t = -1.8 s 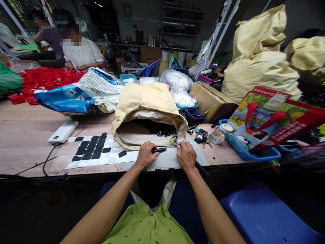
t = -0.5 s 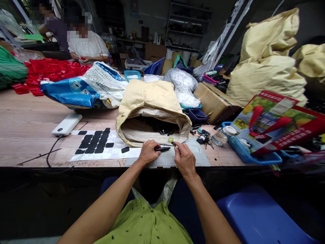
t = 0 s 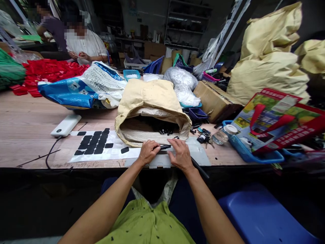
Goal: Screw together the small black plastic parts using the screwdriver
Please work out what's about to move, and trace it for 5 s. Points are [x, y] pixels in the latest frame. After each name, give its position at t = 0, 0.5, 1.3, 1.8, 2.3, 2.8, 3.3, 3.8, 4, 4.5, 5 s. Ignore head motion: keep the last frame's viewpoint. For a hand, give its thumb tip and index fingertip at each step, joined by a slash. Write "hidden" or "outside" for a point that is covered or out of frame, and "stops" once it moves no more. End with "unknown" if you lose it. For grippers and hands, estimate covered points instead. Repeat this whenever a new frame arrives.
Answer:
small yellow-faced mallet with black handle: [189, 158] [189, 157] [189, 157] [189, 157] [189, 157] [189, 157] [182, 146] [179, 144] [179, 144] [179, 145] [175, 150]
black plastic part: [163, 147] [160, 148] [162, 150] [162, 149] [162, 150] [157, 177] hidden hidden hidden hidden hidden
left hand: [160, 148]/[161, 149] [159, 151]/[162, 147] [160, 148]/[163, 148] [162, 151]/[163, 147] [163, 152]/[163, 148] [155, 178]/[158, 174] [162, 167]/[163, 165] [155, 129]/[151, 130] [153, 135]/[151, 133] [161, 151]/[160, 147] [161, 150]/[161, 147]
right hand: [169, 150]/[168, 141] [166, 150]/[164, 148] [166, 151]/[164, 150] [166, 151]/[165, 148] [166, 153]/[164, 148] [175, 155]/[170, 144] [175, 151]/[176, 141] [175, 149]/[178, 141] [176, 149]/[178, 141] [178, 148]/[180, 142] [177, 154]/[176, 148]

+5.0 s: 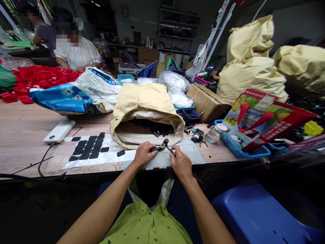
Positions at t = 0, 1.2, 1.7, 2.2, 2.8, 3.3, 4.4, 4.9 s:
small yellow-faced mallet with black handle: [170, 150] [174, 144] [182, 154] [182, 154] [182, 154] [182, 154] [174, 145] [174, 145]
left hand: [157, 151]/[157, 148] [154, 152]/[156, 148] [156, 150]/[156, 147] [156, 149]/[155, 149] [153, 144]/[153, 150] [152, 144]/[153, 150] [157, 130]/[154, 130] [155, 143]/[154, 142]
right hand: [172, 154]/[172, 148] [177, 148]/[174, 142] [160, 150]/[158, 147] [162, 149]/[159, 148] [162, 148]/[160, 152] [163, 149]/[161, 156] [174, 147]/[176, 146] [174, 148]/[176, 147]

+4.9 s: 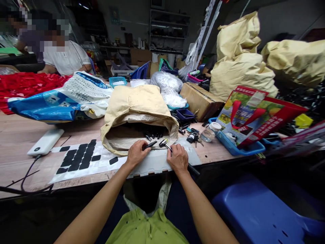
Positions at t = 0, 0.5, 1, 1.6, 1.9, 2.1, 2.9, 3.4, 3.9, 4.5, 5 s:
small yellow-faced mallet with black handle: [169, 147] [166, 148] [159, 153] [167, 143] [169, 147] [179, 157] stops
black plastic part: [150, 145] [150, 152] [149, 152] [150, 152] [151, 154] [151, 154] [151, 152] [151, 154] [149, 184] hidden hidden
left hand: [149, 146]/[147, 145] [150, 155]/[149, 152] [150, 154]/[150, 151] [149, 153]/[149, 151] [148, 151]/[149, 153] [148, 150]/[148, 153] [149, 155]/[150, 150] [149, 154]/[150, 152] [147, 184]/[147, 182] [144, 155]/[146, 155] [139, 141]/[139, 140]
right hand: [169, 150]/[171, 149] [168, 152]/[167, 148] [164, 157]/[159, 150] [172, 149]/[167, 142] [169, 152]/[166, 145] [154, 156]/[154, 149] [153, 156]/[154, 155] [152, 156]/[153, 156] [159, 153]/[157, 149] stops

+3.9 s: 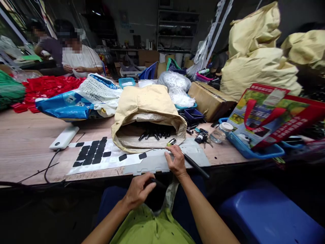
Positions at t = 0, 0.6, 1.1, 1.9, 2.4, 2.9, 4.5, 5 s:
small yellow-faced mallet with black handle: [187, 157] [187, 157] [187, 157] [178, 148] [168, 152] [166, 152] [174, 145] [174, 144]
black plastic part: hidden hidden [147, 137] [157, 152] [157, 152] [157, 152] [156, 149] [166, 183]
left hand: [154, 181]/[154, 180] [152, 153]/[154, 154] [147, 140]/[147, 139] [158, 154]/[157, 151] [158, 154]/[157, 151] [157, 154]/[157, 151] [153, 147]/[154, 155] [163, 183]/[164, 180]
right hand: [166, 152]/[165, 148] [166, 152]/[164, 150] [168, 151]/[166, 149] [180, 151]/[180, 151] [172, 157]/[168, 147] [170, 157]/[165, 148] [176, 150]/[173, 143] [176, 149]/[174, 142]

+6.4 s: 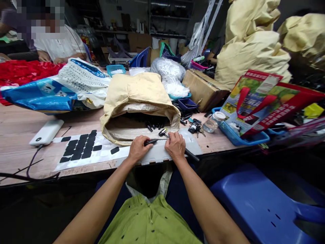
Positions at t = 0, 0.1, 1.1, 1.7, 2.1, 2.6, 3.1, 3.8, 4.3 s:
small yellow-faced mallet with black handle: [168, 136] [168, 136] [160, 143] [169, 135] stops
left hand: [150, 142]/[149, 140] [152, 145]/[151, 143] [152, 146]/[152, 143] [150, 141]/[152, 142] [147, 139]/[147, 146] [146, 139]/[148, 145] [147, 140]/[149, 145] [151, 179]/[150, 183] [150, 126]/[148, 128]
right hand: [169, 139]/[169, 134] [169, 139]/[168, 135] [164, 147]/[160, 141] [172, 139]/[168, 133] stops

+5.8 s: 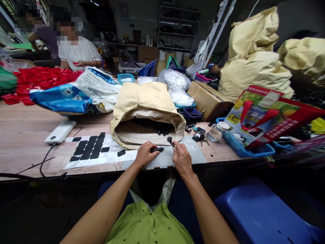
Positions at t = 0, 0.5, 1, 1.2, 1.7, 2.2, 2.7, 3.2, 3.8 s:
small yellow-faced mallet with black handle: [173, 144] [165, 149] [174, 142] stops
left hand: [158, 152]/[157, 149] [157, 151]/[157, 149] [156, 151]/[157, 149] [156, 147]/[157, 149] [154, 145]/[153, 152] [155, 146]/[153, 154] [153, 184]/[152, 188] [160, 140]/[163, 137] [157, 137]/[159, 137]
right hand: [175, 148]/[172, 142] [168, 153]/[164, 146] [176, 145]/[173, 140] [177, 145]/[175, 140] stops

